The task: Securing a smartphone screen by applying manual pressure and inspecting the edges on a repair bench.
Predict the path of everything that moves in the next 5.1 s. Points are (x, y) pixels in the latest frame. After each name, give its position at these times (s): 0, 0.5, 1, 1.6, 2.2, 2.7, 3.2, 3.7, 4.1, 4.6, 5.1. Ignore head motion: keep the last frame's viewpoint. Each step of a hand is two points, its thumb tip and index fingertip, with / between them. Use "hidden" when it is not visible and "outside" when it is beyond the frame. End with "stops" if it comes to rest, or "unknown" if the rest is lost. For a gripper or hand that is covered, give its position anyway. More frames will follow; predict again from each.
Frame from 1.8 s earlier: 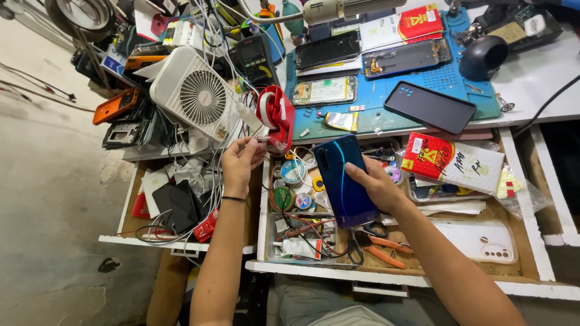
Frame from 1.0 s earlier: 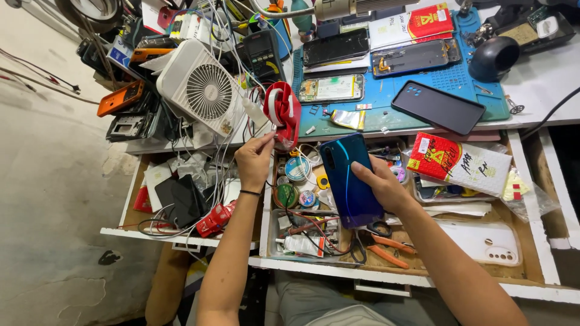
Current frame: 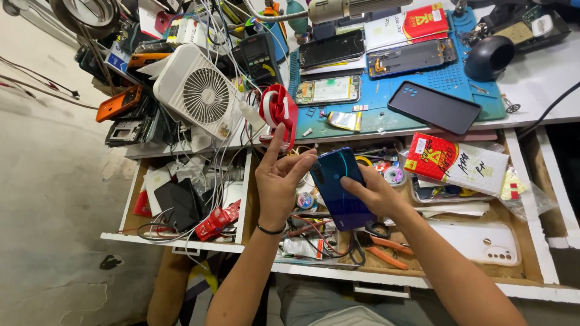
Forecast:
strip of clear tape: (306, 151) (308, 154) (309, 159) (306, 161) (312, 159) (316, 148) (320, 154) (320, 158) (321, 159) (319, 160) (317, 155)
left hand: (313, 160)/(282, 125) (313, 164)/(285, 131) (310, 167)/(286, 133) (302, 161)/(301, 135) (311, 161)/(312, 158) (311, 150)/(311, 149) (319, 155)/(319, 153) (320, 158)/(318, 154) (321, 159)/(319, 154) (320, 161)/(317, 157) (315, 156)/(315, 157)

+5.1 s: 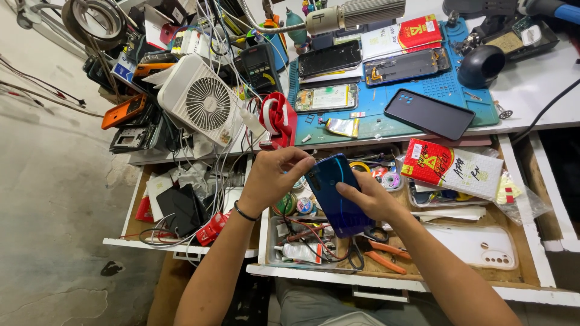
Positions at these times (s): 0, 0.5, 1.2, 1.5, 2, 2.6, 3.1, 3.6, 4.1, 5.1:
blue gradient smartphone: (339, 195) (336, 199) (334, 200) (336, 197) (342, 190) (348, 185) (365, 165) (348, 153) (352, 156) (368, 157)
left hand: (313, 161)/(313, 162) (309, 168)/(310, 167) (310, 172)/(312, 172) (310, 167)/(311, 170) (304, 145)/(319, 139) (341, 148)/(340, 133) (354, 190)/(348, 178) (349, 184)/(336, 170) (359, 197)/(341, 171) (304, 176)/(304, 176)
right hand: (334, 184)/(339, 197) (328, 195)/(336, 205) (326, 198)/(341, 208) (330, 193)/(339, 204) (337, 177)/(342, 190) (344, 168)/(346, 184) (374, 148)/(367, 152) (357, 163)/(347, 143) (363, 164)/(352, 146) (368, 150)/(372, 144)

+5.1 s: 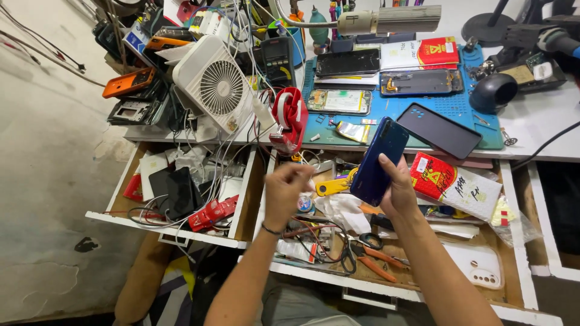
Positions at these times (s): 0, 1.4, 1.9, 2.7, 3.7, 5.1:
strip of clear tape: hidden hidden hidden (279, 137) (275, 143) (285, 152)
left hand: (316, 170)/(316, 171) (356, 187)/(351, 168) (271, 123)/(274, 130) (274, 132)/(274, 138) (262, 136)/(272, 143) (289, 157)/(258, 137)

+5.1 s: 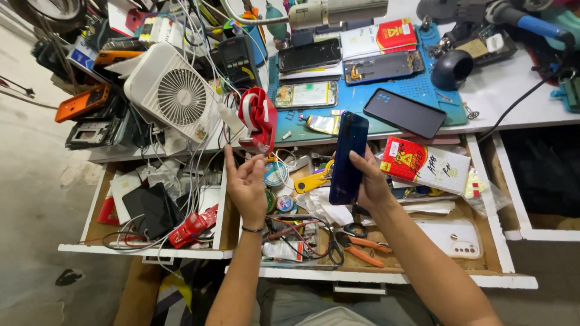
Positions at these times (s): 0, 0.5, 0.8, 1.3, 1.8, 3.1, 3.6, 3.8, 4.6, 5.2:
blue gradient smartphone: (349, 158) (345, 157) (343, 150) (348, 149) (351, 148) (346, 147) stops
strip of clear tape: (256, 158) (317, 174) (310, 165) (314, 174) (318, 176) (316, 169) (310, 164) (315, 165) stops
left hand: (261, 162)/(227, 146) (324, 185)/(278, 154) (316, 172)/(267, 150) (312, 192)/(277, 168) (324, 193)/(287, 174) (318, 168)/(315, 164) (306, 163)/(305, 166) (314, 164)/(313, 162) stops
right hand: (351, 151)/(350, 140) (346, 157)/(354, 139) (322, 167)/(322, 154) (328, 171)/(328, 159) (327, 171)/(333, 156) (325, 171)/(331, 153) (327, 163)/(334, 156) (328, 166)/(334, 157) (331, 161)/(333, 156) (326, 168)/(332, 157)

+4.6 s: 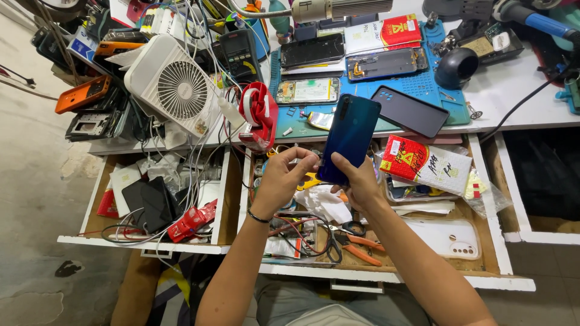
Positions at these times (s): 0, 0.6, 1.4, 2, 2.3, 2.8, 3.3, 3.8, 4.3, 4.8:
blue gradient smartphone: (349, 139) (348, 140) (348, 140) (352, 139) (350, 139) (349, 143) (346, 145) (340, 154) (363, 135) (306, 155)
strip of clear tape: (319, 159) (319, 159) (319, 159) (311, 151) (322, 163) (323, 166) (322, 171) hidden hidden hidden
left hand: (315, 158)/(318, 157) (317, 157)/(318, 158) (316, 159)/(318, 158) (308, 149)/(309, 147) (323, 163)/(321, 159) (323, 165)/(323, 166) (321, 168)/(322, 170) (328, 177)/(336, 163) (311, 163)/(330, 152) (277, 129)/(274, 122)
right hand: (333, 154)/(336, 150) (327, 162)/(334, 151) (326, 163)/(334, 149) (329, 161)/(337, 151) (328, 162)/(336, 152) (328, 166)/(336, 154) (329, 170)/(333, 159) (328, 183)/(330, 179) (362, 147)/(353, 134) (336, 167)/(318, 157)

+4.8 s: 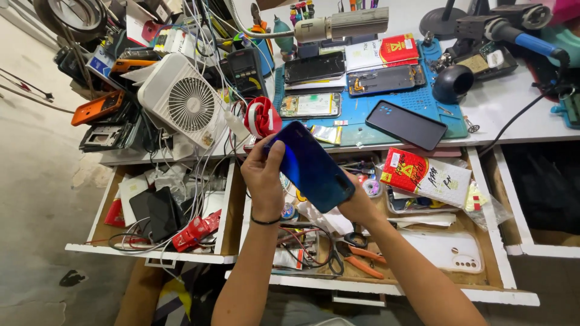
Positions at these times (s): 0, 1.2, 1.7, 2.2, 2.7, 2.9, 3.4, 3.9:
blue gradient smartphone: (309, 167) (346, 190) (333, 189) (329, 187) (338, 179) stops
strip of clear tape: hidden hidden hidden hidden hidden (253, 144) (255, 156) (256, 154)
left hand: (281, 142)/(279, 135) (343, 178)/(331, 149) (313, 163)/(316, 149) (308, 161)/(300, 141) (255, 139)/(255, 144) (249, 138)/(251, 143) (249, 150)/(249, 155) (251, 151)/(251, 155)
right hand: (337, 178)/(320, 169) (352, 169)/(347, 174) (341, 175)/(335, 163) (332, 173)/(326, 166) (345, 165)/(340, 156) (345, 165)/(339, 154) (341, 166)/(336, 155) (342, 165)/(336, 158)

